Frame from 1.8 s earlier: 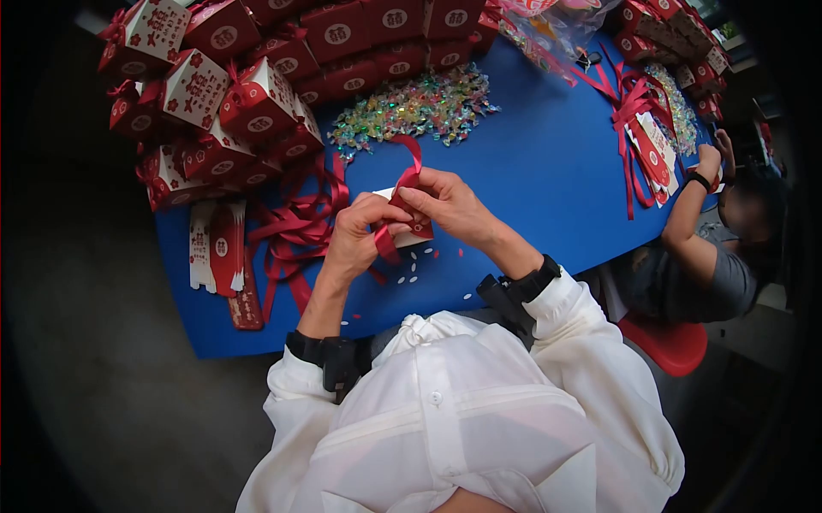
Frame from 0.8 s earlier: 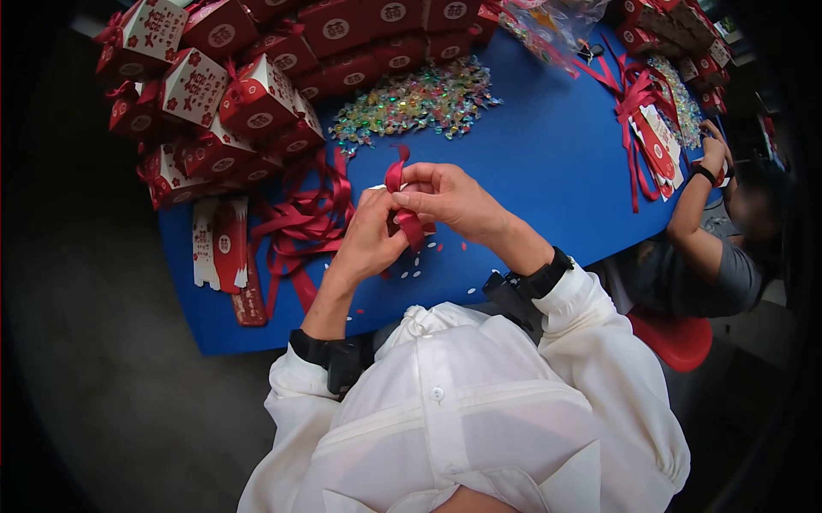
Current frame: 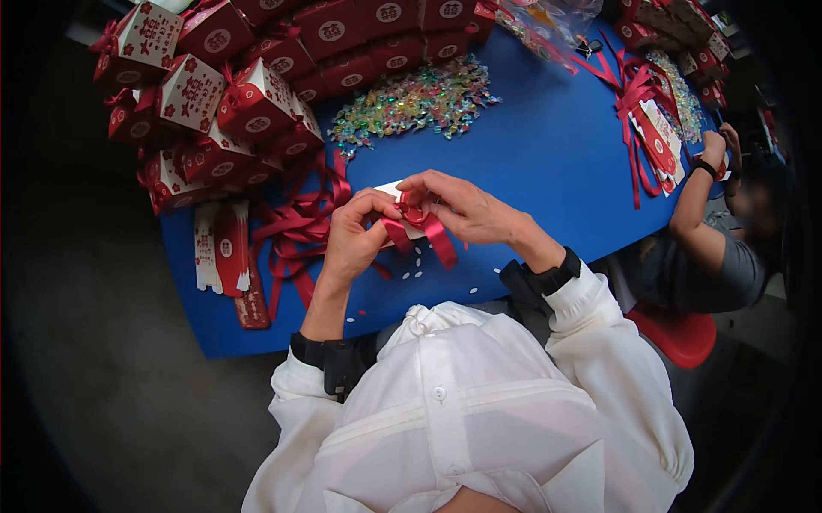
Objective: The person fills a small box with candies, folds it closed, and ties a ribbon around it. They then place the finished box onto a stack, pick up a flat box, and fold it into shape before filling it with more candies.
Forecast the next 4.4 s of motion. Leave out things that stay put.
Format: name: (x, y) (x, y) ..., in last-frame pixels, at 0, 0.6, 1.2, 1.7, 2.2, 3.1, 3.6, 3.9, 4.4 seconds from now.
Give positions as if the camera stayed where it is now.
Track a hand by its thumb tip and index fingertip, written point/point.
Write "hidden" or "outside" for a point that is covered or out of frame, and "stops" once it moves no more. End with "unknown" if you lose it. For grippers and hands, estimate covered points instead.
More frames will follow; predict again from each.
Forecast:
red satin ribbon: (411, 218) (400, 217) (400, 212) (401, 211) (399, 210) (401, 213) (399, 214) (400, 221) (394, 216)
left hand: (393, 221)/(400, 212) (390, 209)/(393, 197) (394, 210)/(397, 199) (391, 212)/(392, 202) (385, 218)/(391, 208) (396, 219)/(376, 210) (393, 223)/(376, 221) (382, 220)/(386, 245) (383, 228)/(392, 207)
right hand: (425, 212)/(417, 206) (411, 207)/(410, 205) (418, 193)/(415, 194) (431, 205)/(421, 207) (435, 192)/(432, 200) (433, 197)/(433, 195) (399, 210)/(393, 212) (400, 221)/(409, 227) (393, 237)/(412, 227)

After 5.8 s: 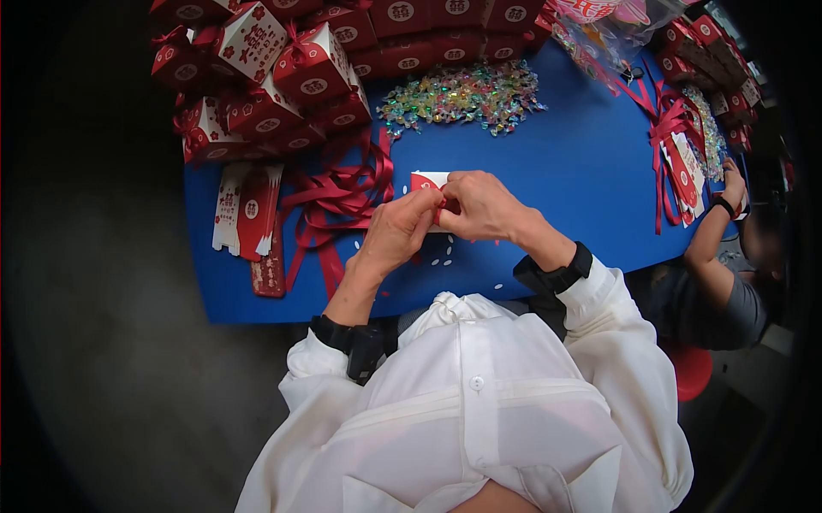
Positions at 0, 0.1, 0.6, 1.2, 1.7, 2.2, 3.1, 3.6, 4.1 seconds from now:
red and white gift box: (434, 199) (435, 199) (439, 202) (444, 204) (441, 202) (431, 197) (188, 97) (192, 99) (219, 145)
red satin ribbon: (443, 203) (438, 202) (442, 202) (447, 204) (442, 200) (427, 193) (162, 90) (169, 96) (200, 157)
left hand: (431, 211)/(441, 201) (432, 211)/(436, 201) (430, 205)/(427, 204) (408, 206)/(405, 212) (398, 211)/(397, 213) (427, 246)/(400, 182) (216, 97)/(172, 133) (232, 109)/(167, 138) (244, 162)/(202, 157)
right hand: (445, 218)/(456, 210) (446, 214)/(453, 207) (458, 203)/(454, 196) (485, 206)/(483, 195) (486, 206)/(483, 194) (457, 233)/(458, 168) (451, 206)/(444, 187) (448, 208)/(440, 197) (428, 207)/(420, 195)

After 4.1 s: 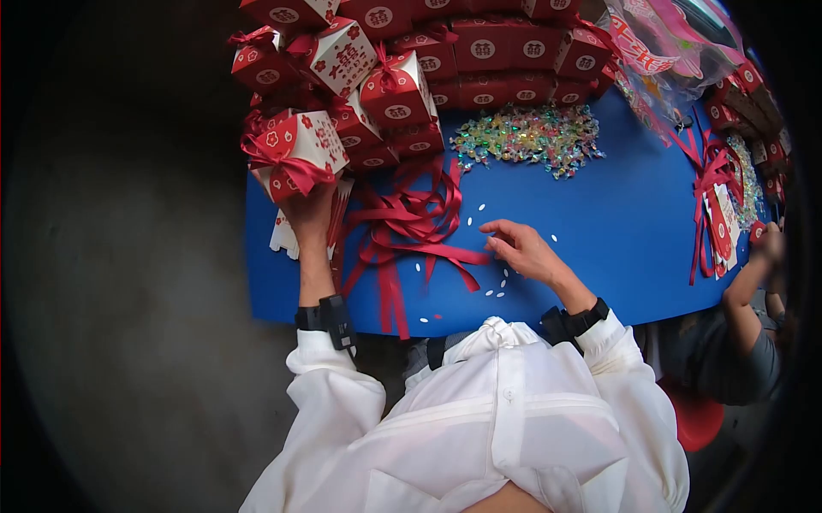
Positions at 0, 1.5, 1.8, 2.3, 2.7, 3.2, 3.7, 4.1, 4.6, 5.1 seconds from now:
red and white gift box: (298, 154) (278, 104) stops
red satin ribbon: (280, 163) (254, 101) stops
red and white foldable box: (312, 218) (312, 218) (313, 216) (440, 244) (477, 241) (492, 230) (507, 247) (522, 237) (536, 243) (539, 235)
left hand: (321, 173)/(276, 161) (345, 224)/(292, 211) (336, 240)/(313, 225) (407, 246)/(419, 238) (447, 240)/(460, 233) (462, 234)/(471, 226) (480, 234)/(488, 220) (511, 294)/(502, 191) (522, 286)/(504, 194) (529, 280)/(509, 203)
right hand: (492, 242)/(485, 229) (471, 252)/(461, 245) (479, 251)/(469, 244) (488, 247)/(488, 200) (516, 234)/(524, 194) (529, 229)/(542, 201) (530, 256)/(526, 246) (536, 235)/(520, 250) (544, 230)/(520, 247) (575, 262)/(568, 223)

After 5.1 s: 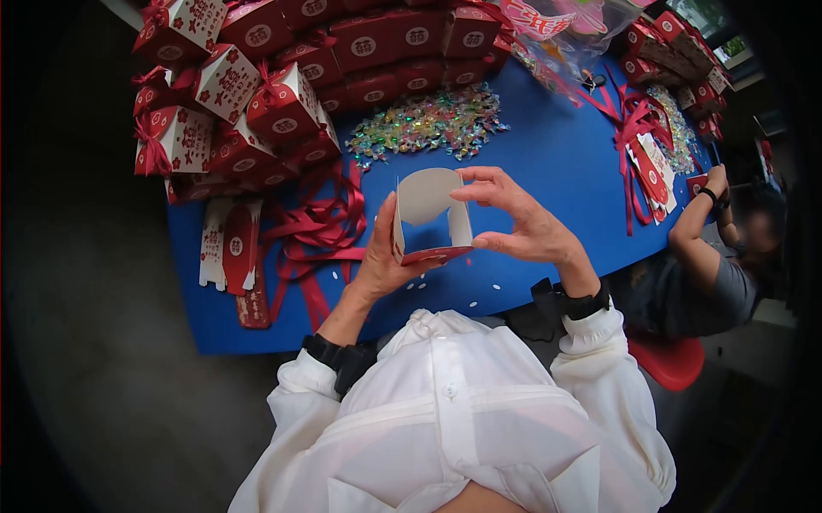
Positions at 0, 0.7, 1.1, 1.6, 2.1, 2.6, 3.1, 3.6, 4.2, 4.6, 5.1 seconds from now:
red and white foldable box: (433, 219) (426, 216) (420, 216) (419, 228) (418, 220) (425, 203) (449, 211) (468, 230) (451, 213) (448, 212) (455, 199)
left hand: (441, 267)/(399, 194) (428, 256)/(413, 202) (427, 252)/(399, 196) (414, 227)/(388, 171) (376, 196)/(419, 199) (412, 234)/(375, 202) (442, 240)/(402, 176) (450, 264)/(476, 239) (450, 269)/(475, 225) (434, 260)/(446, 207) (437, 245)/(436, 200)
right hand: (478, 238)/(460, 201) (441, 227)/(431, 194) (437, 231)/(429, 186) (460, 213)/(449, 165) (457, 242)/(443, 197) (475, 197)/(459, 177) (481, 183)/(462, 165) (478, 150)/(483, 128) (468, 199)/(459, 161) (479, 207)/(460, 176) (485, 205)/(469, 172)

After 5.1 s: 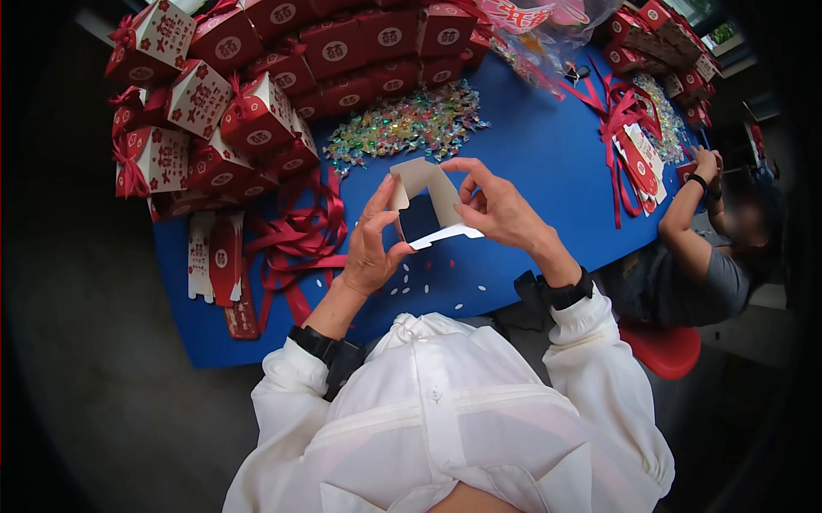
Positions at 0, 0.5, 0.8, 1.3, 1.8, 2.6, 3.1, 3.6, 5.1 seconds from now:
red and white foldable box: (430, 205) (440, 195) (439, 194) (432, 202) (432, 205) (432, 205) (432, 209) (433, 210) (443, 222)
left hand: (414, 253)/(411, 207) (429, 239)/(426, 204) (427, 240)/(417, 208) (419, 229)/(412, 220) (416, 218)/(415, 200) (413, 214)/(423, 197) (404, 212)/(411, 188) (414, 216)/(427, 194) (442, 229)/(440, 224)
right hand: (463, 209)/(445, 176) (472, 199)/(447, 177) (467, 199)/(440, 181) (473, 216)/(439, 190) (456, 220)/(445, 199) (440, 219)/(442, 192) (440, 219)/(437, 190) (442, 222)/(439, 191) (483, 211)/(477, 208)

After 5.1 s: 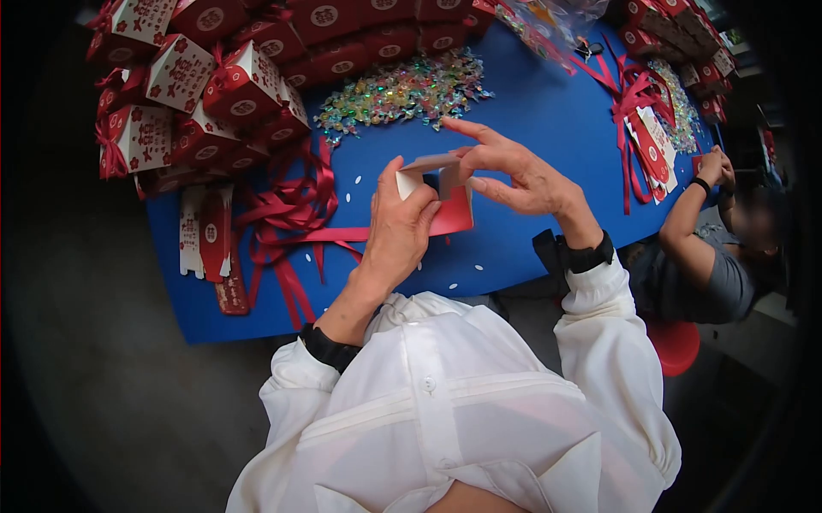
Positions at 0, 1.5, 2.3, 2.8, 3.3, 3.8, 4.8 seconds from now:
red and white foldable box: (435, 196) (431, 198) (429, 207) (431, 219) (436, 223) (436, 224) (402, 199)
left hand: (435, 204)/(433, 198) (445, 223)/(423, 183) (433, 262)/(411, 176) (429, 281)/(405, 170) (430, 294)/(414, 171) (429, 293)/(417, 171) (342, 175)/(396, 172)
right hand: (479, 186)/(473, 182) (440, 177)/(442, 157) (448, 150)/(430, 162) (434, 204)/(424, 175) (438, 215)/(432, 183) (430, 205)/(426, 184) (457, 212)/(430, 160)

